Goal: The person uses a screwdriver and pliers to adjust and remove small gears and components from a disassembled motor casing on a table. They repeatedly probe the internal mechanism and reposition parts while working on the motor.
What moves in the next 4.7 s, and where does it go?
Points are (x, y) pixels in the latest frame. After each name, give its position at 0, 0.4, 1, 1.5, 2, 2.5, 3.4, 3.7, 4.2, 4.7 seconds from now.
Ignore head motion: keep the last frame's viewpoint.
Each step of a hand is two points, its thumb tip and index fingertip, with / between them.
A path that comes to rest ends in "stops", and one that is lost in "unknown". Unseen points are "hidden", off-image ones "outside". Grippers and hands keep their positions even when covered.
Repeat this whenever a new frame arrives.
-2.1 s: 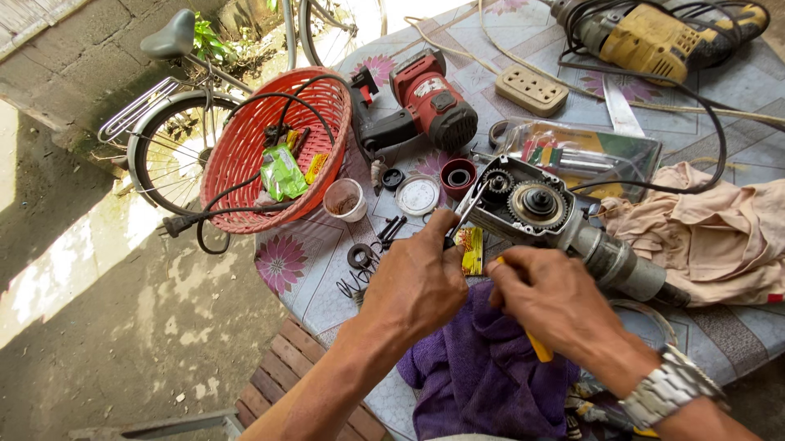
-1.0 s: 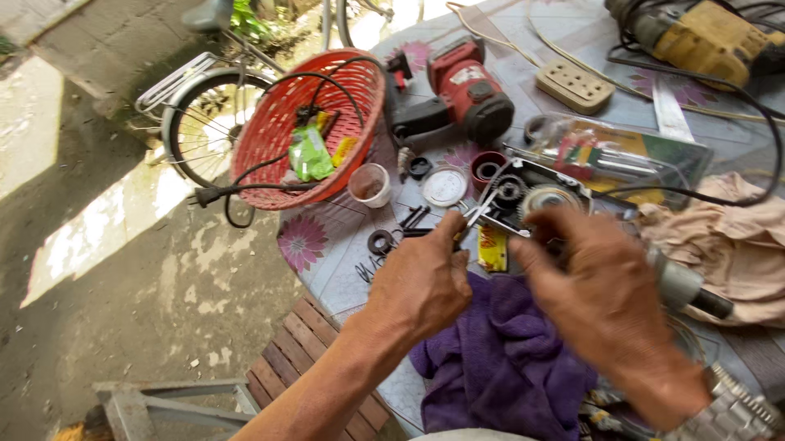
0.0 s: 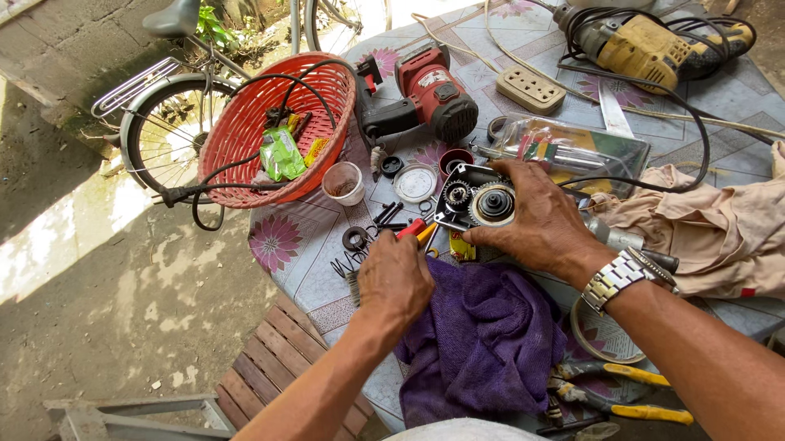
black and yellow handled screwdriver: (408, 258) (413, 288) stops
left hand: (421, 249)/(412, 245) (454, 206)/(456, 174) (457, 206)/(462, 182) (461, 207)/(454, 182) (472, 201)/(453, 178) (454, 210)/(464, 182) (477, 192)/(445, 201) (480, 187)/(440, 202) (460, 212)/(461, 182) (478, 188)/(450, 205)

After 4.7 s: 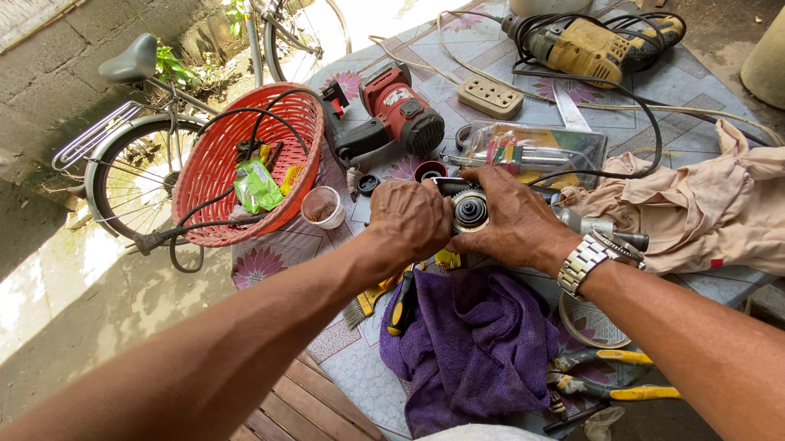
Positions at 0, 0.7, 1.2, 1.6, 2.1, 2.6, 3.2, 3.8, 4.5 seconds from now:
left hand: (451, 196)/(427, 216) (436, 223)/(428, 189) (441, 219)/(427, 198) (447, 199)/(416, 227) (430, 232)/(429, 193) (432, 224)/(423, 196) (441, 209)/(417, 194) (416, 242)/(408, 220) (412, 288)/(412, 280)

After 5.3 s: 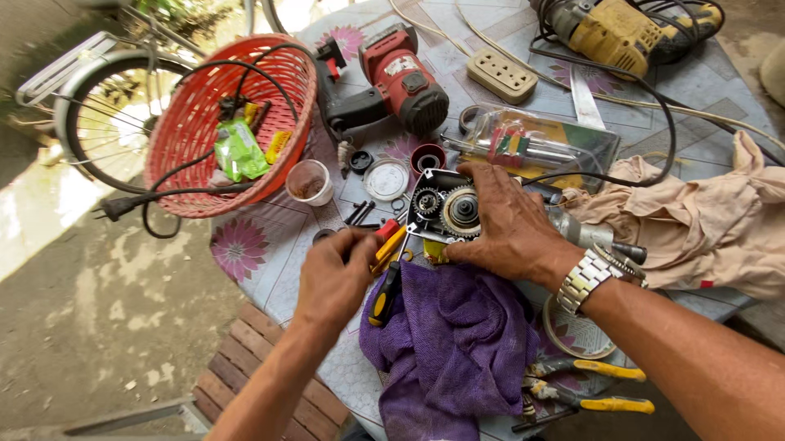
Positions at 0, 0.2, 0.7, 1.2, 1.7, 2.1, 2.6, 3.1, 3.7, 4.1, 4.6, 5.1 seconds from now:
grey motor casing with exposed gears: (473, 213) (472, 215) (458, 210) (463, 214) (471, 220) (474, 216) (470, 219) (474, 214) stops
left hand: (369, 244)/(377, 245) (368, 189)/(380, 194) (421, 228)/(421, 158) (423, 229)/(433, 159) (425, 205)/(434, 166) (439, 176)/(436, 170) (446, 183)/(428, 178) (436, 182)/(433, 176) (418, 194)/(433, 173) (423, 205)/(435, 179) (432, 207)/(429, 177) (425, 203)/(437, 174)
right hand: (446, 256)/(462, 169) (442, 255)/(464, 169) (438, 249)/(459, 165) (436, 253)/(483, 166) (450, 260)/(490, 174) (448, 255)/(486, 166) (436, 256)/(482, 168) (437, 252)/(482, 165) (438, 247)/(484, 166) (436, 248)/(483, 167) (436, 246)/(484, 168) (433, 244)/(493, 161)

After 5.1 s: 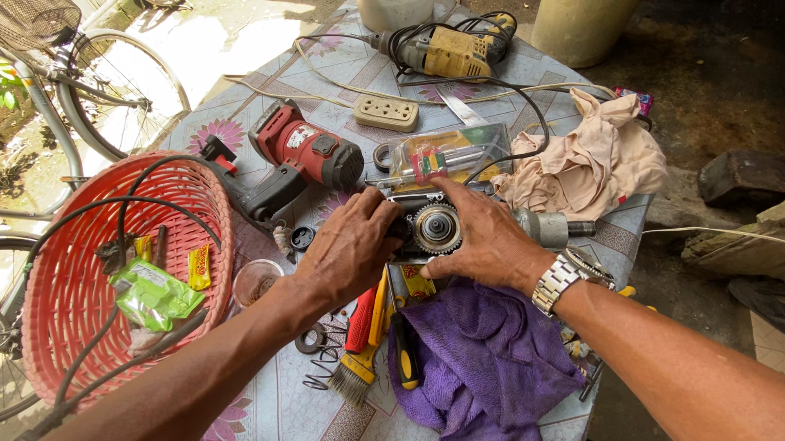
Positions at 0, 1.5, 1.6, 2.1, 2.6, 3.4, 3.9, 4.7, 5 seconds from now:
black and yellow handled screwdriver: (404, 343) (404, 343) (404, 343) (404, 343) (404, 343) (404, 343) (404, 343) (401, 344) (383, 339)
left hand: (399, 243)/(397, 212) (396, 244)/(399, 215) (400, 243)/(395, 216) (406, 237)/(389, 215) (368, 241)/(368, 232) (372, 249)/(372, 237) (338, 255)/(339, 248) (420, 335)/(386, 349) (388, 326)/(370, 355)
right hand: (427, 277)/(436, 178) (446, 279)/(427, 180) (446, 278)/(426, 181) (444, 278)/(418, 182) (443, 271)/(421, 187) (438, 272)/(423, 187) (445, 267)/(431, 181) (413, 271)/(427, 184) (412, 275)/(426, 185)

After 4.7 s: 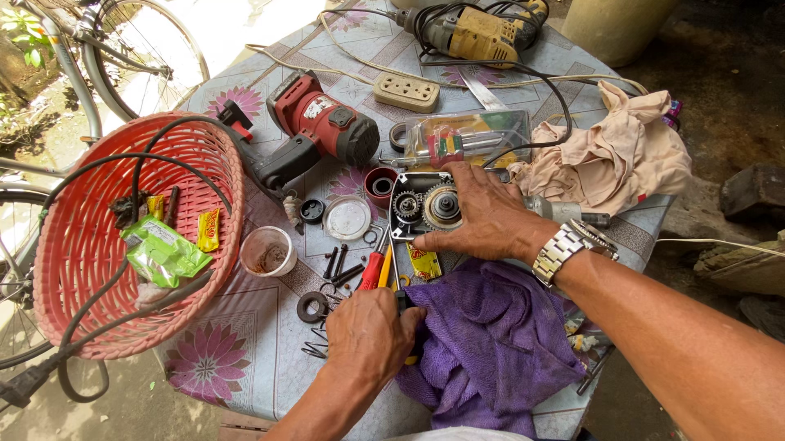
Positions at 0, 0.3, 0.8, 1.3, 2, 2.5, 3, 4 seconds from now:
black and yellow handled screwdriver: (404, 314) (386, 305) (323, 244) (347, 234) (337, 221) (332, 224) (334, 221) (323, 210)
left hand: (422, 312)/(388, 322) (391, 299)/(372, 326) (315, 247)/(329, 220) (345, 237)/(360, 226) (343, 223)/(360, 215) (341, 224)/(353, 216) (340, 223)/(355, 214) (332, 216)/(341, 203)

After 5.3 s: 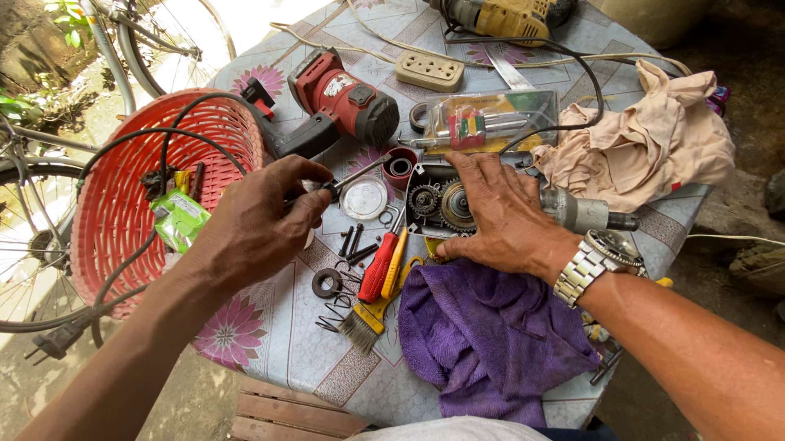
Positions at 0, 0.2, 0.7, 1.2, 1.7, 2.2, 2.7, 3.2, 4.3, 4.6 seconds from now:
grey motor casing with exposed gears: (472, 206) (473, 221) (476, 246) (476, 243) (479, 224) (519, 188) (506, 171) stops
black and yellow handled screwdriver: (326, 191) (317, 207) (323, 253) (332, 264) (331, 252) (339, 237) (357, 202) (412, 128) (516, 46) (505, 32)
red handled screwdriver: (378, 266) (378, 266) (378, 266) (378, 266) (378, 266) (378, 266) (378, 266) (378, 266) (390, 249) (383, 245)
left hand: (325, 197)/(328, 182) (318, 211)/(320, 194) (330, 256)/(332, 242) (343, 266)/(346, 257) (340, 254)/(344, 245) (349, 235)/(350, 227) (365, 199)/(364, 197) (424, 130)/(423, 130) (387, 257)/(372, 257) (390, 236)/(366, 247)
right hand: (439, 255)/(451, 153) (440, 267)/(449, 173) (444, 274)/(451, 204) (445, 271)/(452, 203) (448, 250)/(463, 186) (476, 191)/(477, 167) (477, 132)/(473, 144) (486, 125)/(482, 65) outside/(478, 42) outside/(463, 48)

